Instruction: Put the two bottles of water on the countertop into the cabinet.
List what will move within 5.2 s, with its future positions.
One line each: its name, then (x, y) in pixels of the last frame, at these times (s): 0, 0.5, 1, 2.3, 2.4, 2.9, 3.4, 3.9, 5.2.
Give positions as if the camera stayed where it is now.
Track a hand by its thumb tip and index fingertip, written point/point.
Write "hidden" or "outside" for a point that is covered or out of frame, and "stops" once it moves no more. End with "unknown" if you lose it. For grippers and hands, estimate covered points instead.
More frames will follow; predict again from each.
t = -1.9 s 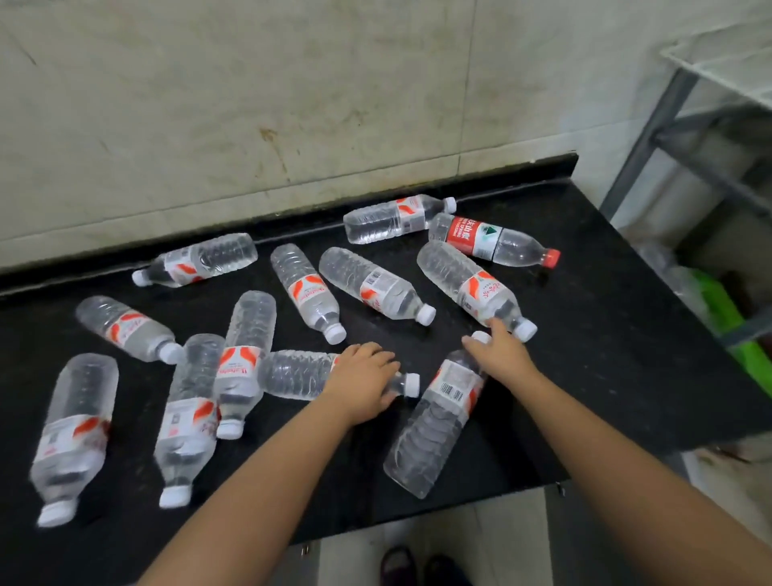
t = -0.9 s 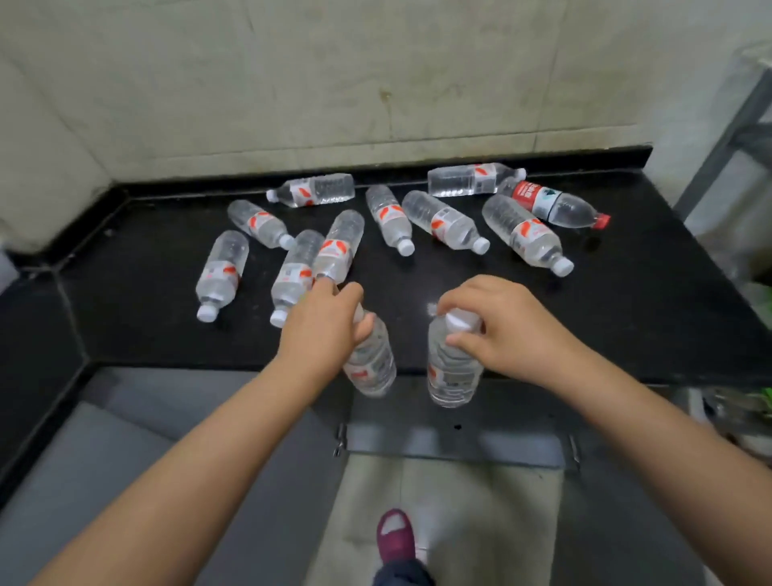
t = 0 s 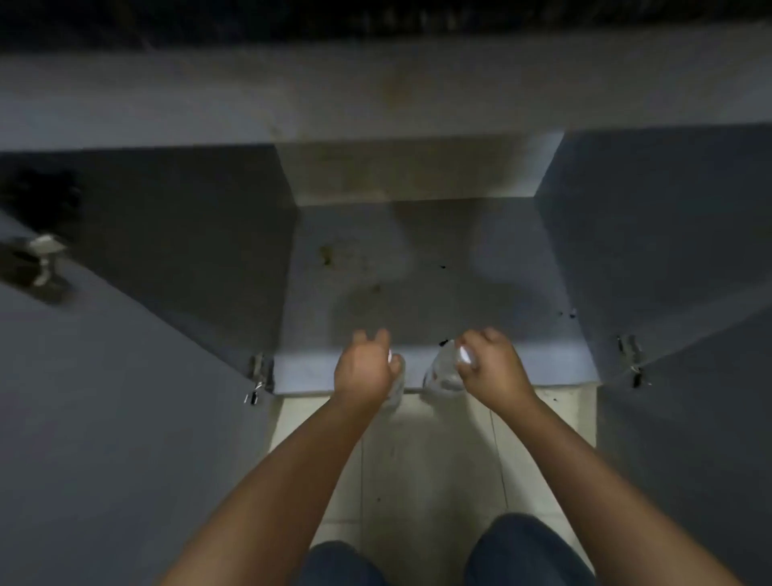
white-capped water bottle: (446, 372) (477, 370) (476, 367) (482, 369) (492, 362) (578, 311) (580, 307) (582, 308) (593, 298)
white-capped water bottle: (393, 382) (411, 364) (406, 364) (412, 364) (418, 365) (477, 361) (539, 325) (569, 307) (563, 291)
left hand: (391, 353)/(379, 343) (403, 338)/(403, 319) (391, 339)/(391, 305) (409, 340)/(404, 306) (414, 340)/(409, 315) (475, 334)/(472, 310) (542, 292)/(542, 266) (569, 286)/(566, 259) unknown
right hand: (459, 362)/(457, 342) (486, 338)/(494, 326) (473, 338)/(485, 326) (493, 349)/(501, 335) (509, 341)/(521, 332) (597, 293)/(605, 279) (610, 295)/(617, 257) (605, 315)/(606, 287) unknown

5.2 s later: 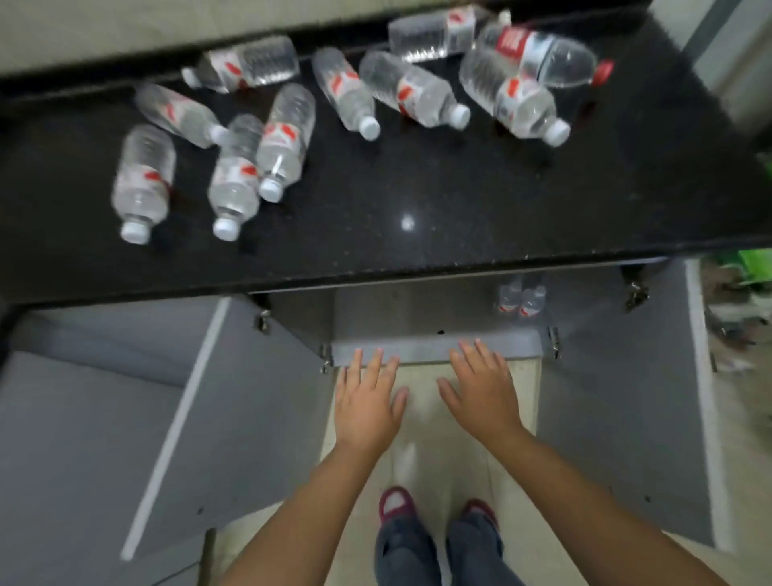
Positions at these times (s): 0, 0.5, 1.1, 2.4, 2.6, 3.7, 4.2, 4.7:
white-capped water bottle: (511, 95) (511, 95) (510, 89) (534, 412) (503, 408) (463, 338) (464, 336) (477, 310)
white-capped water bottle: (411, 91) (411, 91) (407, 87) (450, 424) (445, 417) (438, 339) stops
left hand: (404, 384)/(392, 369) (355, 163)/(338, 126) (459, 118)/(469, 107) (452, 369)/(438, 346) (439, 402)/(433, 380) (436, 325)/(438, 304) stops
right hand: (442, 394)/(454, 390) (477, 141)/(497, 111) (536, 139)/(555, 109) (541, 362)/(516, 340) (517, 402)/(500, 385) (462, 325)/(458, 308) (468, 325)/(461, 314) (477, 302)/(477, 292)

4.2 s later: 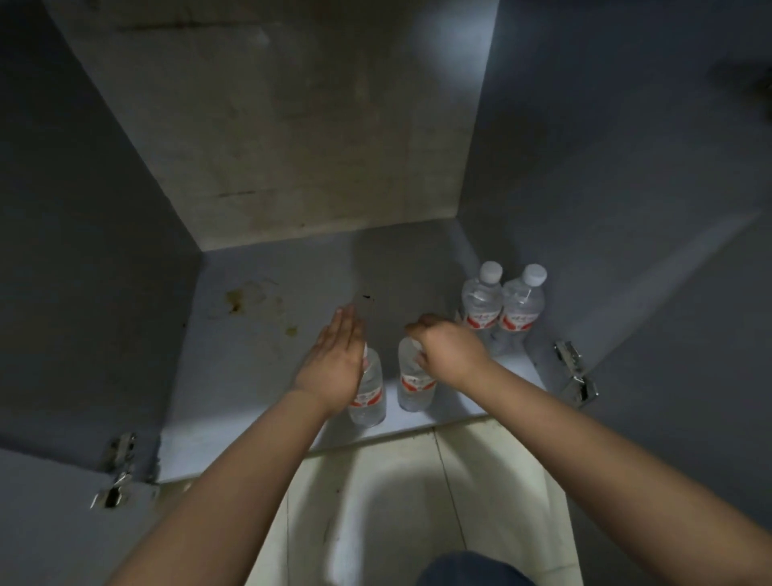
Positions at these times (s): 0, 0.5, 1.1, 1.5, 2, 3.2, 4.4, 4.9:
white-capped water bottle: (416, 375) (432, 327) (446, 323) (443, 316) (444, 317) (445, 302) stops
white-capped water bottle: (368, 388) (368, 392) (375, 389) (407, 333) (413, 321) (408, 316) stops
left hand: (365, 349)/(355, 306) (362, 354)/(355, 308) (377, 356)/(367, 325) (404, 306)/(399, 275) (412, 290)/(411, 259) (254, 495)/(249, 400) unknown
right hand: (420, 348)/(405, 328) (433, 304)/(430, 287) (451, 293)/(434, 266) (460, 307)/(449, 263) (463, 312)/(444, 265) (437, 493)/(468, 501) outside outside

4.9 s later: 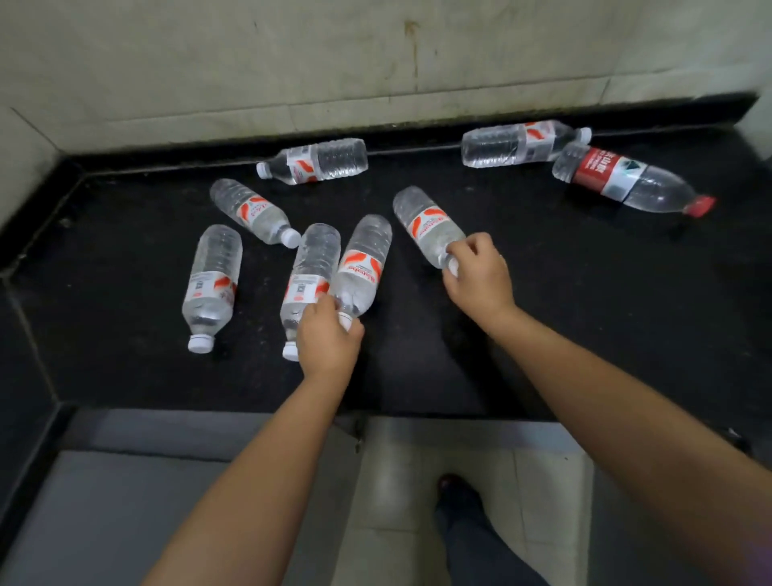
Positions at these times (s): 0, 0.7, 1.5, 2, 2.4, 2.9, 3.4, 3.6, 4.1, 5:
white-capped water bottle: (428, 227) outside (494, 455) (485, 442) (485, 440) (481, 400) (486, 404) stops
white-capped water bottle: (361, 267) outside (448, 457) (440, 436) (440, 438) (438, 437) (439, 437) (439, 437) (455, 414) (470, 402)
left hand: (347, 318)/(333, 306) (445, 582)/(425, 545) (449, 445)/(438, 438) (442, 423)/(428, 398) (445, 417)/(439, 394) (441, 418)/(436, 394) (441, 423)/(437, 395) (438, 427)/(437, 396) (457, 399)/(450, 387) (477, 388)/(471, 366)
right hand: (455, 276)/(454, 265) outside/(532, 574) (492, 444)/(495, 437) (484, 428)/(487, 405) (487, 428)/(483, 410) (484, 385)/(487, 376) (490, 387)/(492, 378) (490, 388)/(493, 378) (496, 399)/(490, 374) (496, 402)/(490, 373)

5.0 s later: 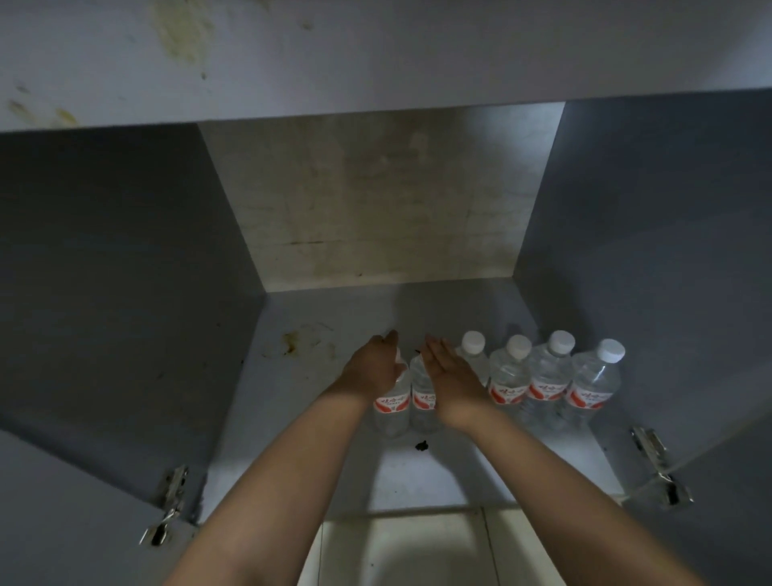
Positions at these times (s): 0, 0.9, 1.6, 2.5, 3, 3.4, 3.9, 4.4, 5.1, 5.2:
white-capped water bottle: (391, 396) (381, 376) stops
white-capped water bottle: hidden outside outside outside hidden hidden (314, 493) (342, 459) (345, 426) (346, 409)
white-capped water bottle: hidden outside outside outside hidden hidden (114, 457) (263, 466) (260, 455) (262, 456)

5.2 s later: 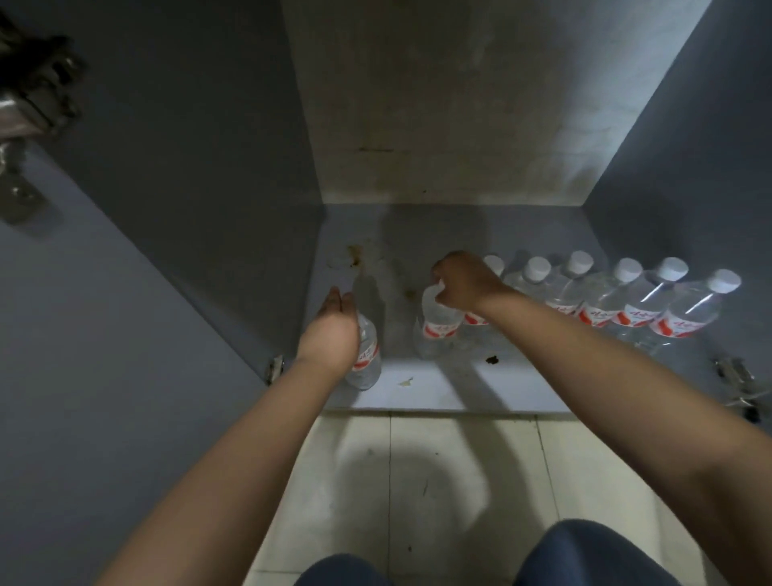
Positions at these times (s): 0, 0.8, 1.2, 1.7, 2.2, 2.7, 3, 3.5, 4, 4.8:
white-capped water bottle: (439, 318) (438, 312) (438, 309) (440, 308) (438, 304) (539, 136) hidden hidden hidden hidden
white-capped water bottle: (364, 353) (364, 352) (398, 311) (404, 310) (407, 306) (467, 134) hidden hidden hidden hidden
left hand: (349, 321)/(342, 286) (362, 315)/(350, 293) (398, 284)/(397, 260) (409, 278)/(408, 261) (410, 280)/(414, 246) (507, 344)/(467, 272) unknown
right hand: (440, 289)/(436, 279) (435, 287)/(433, 255) (459, 292)/(441, 249) (461, 295)/(443, 246) (458, 347)/(451, 314) (723, 388)/(687, 424) unknown

